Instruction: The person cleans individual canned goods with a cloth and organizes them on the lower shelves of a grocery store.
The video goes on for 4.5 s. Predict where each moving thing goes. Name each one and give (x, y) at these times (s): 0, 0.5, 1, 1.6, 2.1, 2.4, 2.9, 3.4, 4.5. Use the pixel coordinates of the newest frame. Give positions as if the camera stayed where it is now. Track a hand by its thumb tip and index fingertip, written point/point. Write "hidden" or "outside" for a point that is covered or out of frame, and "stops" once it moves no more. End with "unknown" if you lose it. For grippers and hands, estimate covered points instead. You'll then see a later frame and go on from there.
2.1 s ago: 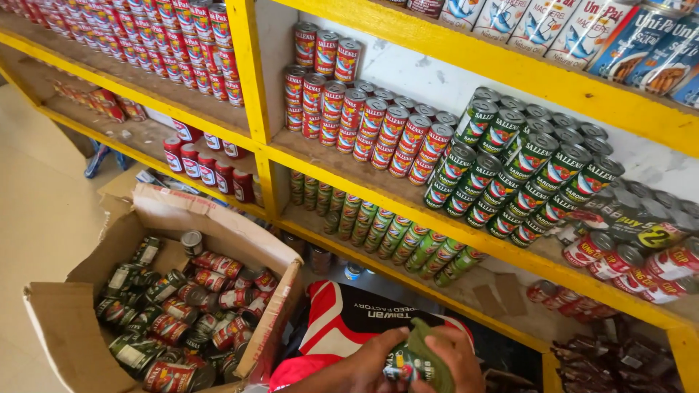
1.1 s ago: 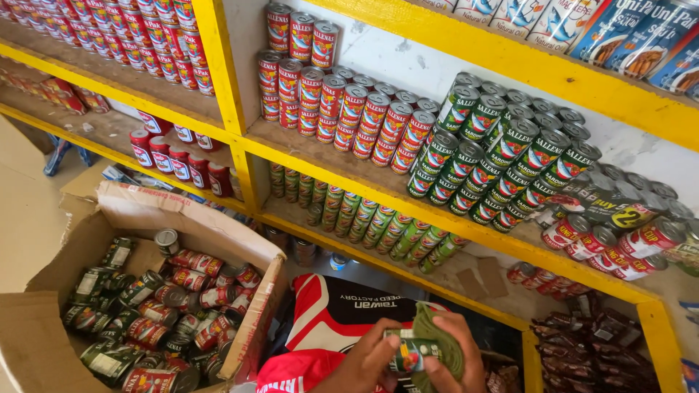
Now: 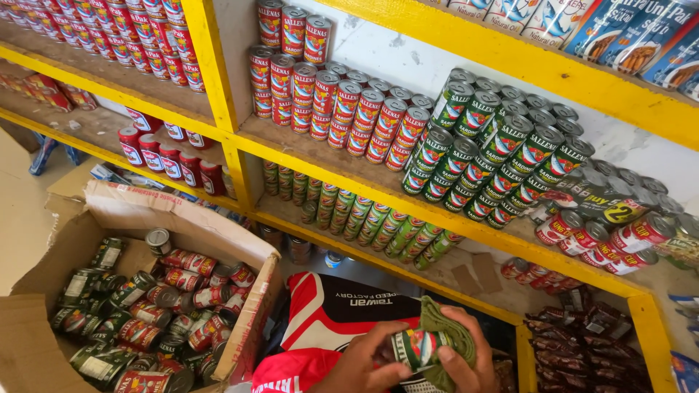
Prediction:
left hand: (407, 372)/(406, 329) (386, 334)/(403, 349) (408, 380)/(404, 330) (394, 338)/(406, 349) (408, 374)/(407, 331) (391, 331)/(406, 347) (413, 379)/(405, 330) (390, 332)/(405, 341) (411, 378)/(409, 334)
right hand: (447, 339)/(444, 311) (440, 354)/(443, 316) (448, 344)/(449, 312) (443, 350)/(446, 316) (450, 345)/(451, 314) (442, 348)/(445, 317) (449, 349)/(452, 313) (447, 348)/(450, 315) (455, 344)/(456, 313)

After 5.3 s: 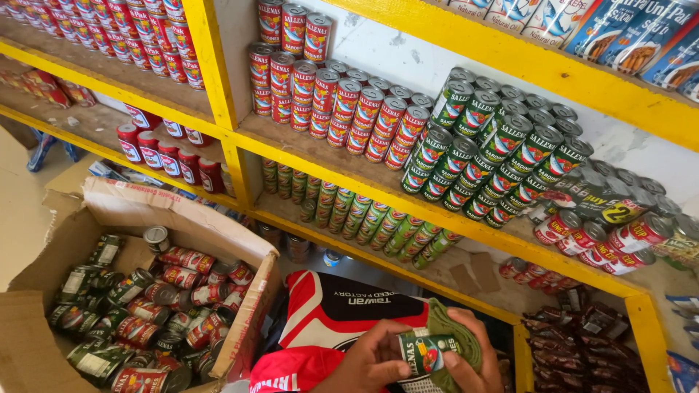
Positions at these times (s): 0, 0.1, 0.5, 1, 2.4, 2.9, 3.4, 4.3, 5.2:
green sardine can: (428, 353) (430, 353) (429, 348) (418, 355) (413, 346) (364, 289) (390, 311) (396, 330) (399, 322)
olive green cloth: (454, 340) (455, 339) (457, 338) (440, 344) (437, 335) (431, 292) (418, 306) (415, 327) (418, 319)
left hand: (406, 367)/(411, 333) (410, 378)/(412, 335) (398, 347)/(415, 330) (397, 345)/(406, 335) (392, 330)/(414, 340) (383, 313)/(361, 263) (405, 340)/(392, 282) (388, 329)/(383, 312) (396, 329)/(389, 300)
right hand: (452, 347)/(452, 314) (451, 349)/(451, 313) (452, 344)/(456, 313) (432, 367)/(439, 318) (428, 353)/(432, 308) (449, 293)/(447, 262) (423, 295)/(411, 268) (422, 325)/(413, 292) (416, 322)/(416, 289)

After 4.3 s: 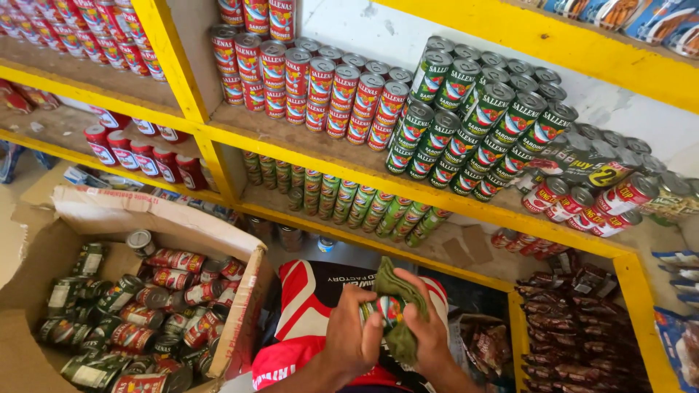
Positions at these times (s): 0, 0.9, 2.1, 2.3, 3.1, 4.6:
green sardine can: (383, 313) (385, 305) (392, 309) (388, 325) (394, 318) (412, 323)
olive green cloth: (402, 308) (405, 299) (423, 312) (408, 331) (424, 316) (439, 308)
left hand: (375, 313)/(369, 295) (381, 314)/(372, 284) (356, 282)/(387, 305) (364, 285)/(377, 345) (362, 291)/(391, 331) (401, 353)/(410, 307)
right hand: (409, 307)/(399, 272) (403, 303)/(402, 269) (401, 327)/(418, 295) (388, 358)/(396, 344) (407, 336)/(418, 300) (436, 319)/(434, 284)

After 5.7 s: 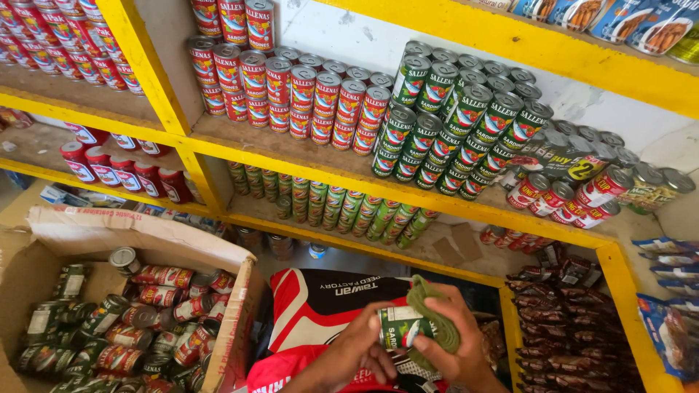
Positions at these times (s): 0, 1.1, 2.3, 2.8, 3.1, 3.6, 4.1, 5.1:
green sardine can: (405, 327) (391, 329) (337, 269) (372, 317) (370, 335) (383, 328) (384, 333) (383, 340)
olive green cloth: (434, 320) (417, 320) (432, 284) (402, 285) (384, 324) (407, 319) (400, 328) (406, 331)
left hand: (374, 314)/(395, 313) (389, 340)/(385, 315) (307, 257)/(340, 250) (364, 314)/(382, 291) (359, 308)/(365, 309) (367, 322)/(367, 299) (364, 311)/(375, 321) (379, 340)/(368, 318)
right hand: (421, 337)/(429, 297) (401, 353)/(410, 304) (445, 289)/(441, 251) (406, 308)/(407, 257) (372, 366)/(375, 306) (400, 330)/(401, 294) (382, 357)/(395, 314) (403, 338)/(404, 299)

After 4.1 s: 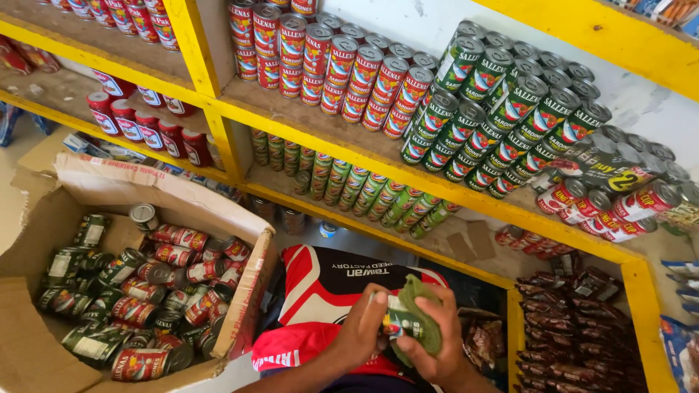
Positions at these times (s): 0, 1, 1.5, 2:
left hand: (382, 295)/(391, 306) (397, 326)/(387, 303) (392, 302)/(385, 285) (383, 293)/(395, 307)
right hand: (399, 343)/(417, 302) (420, 327)/(424, 288) (410, 318)/(423, 275) (397, 344)/(414, 312)

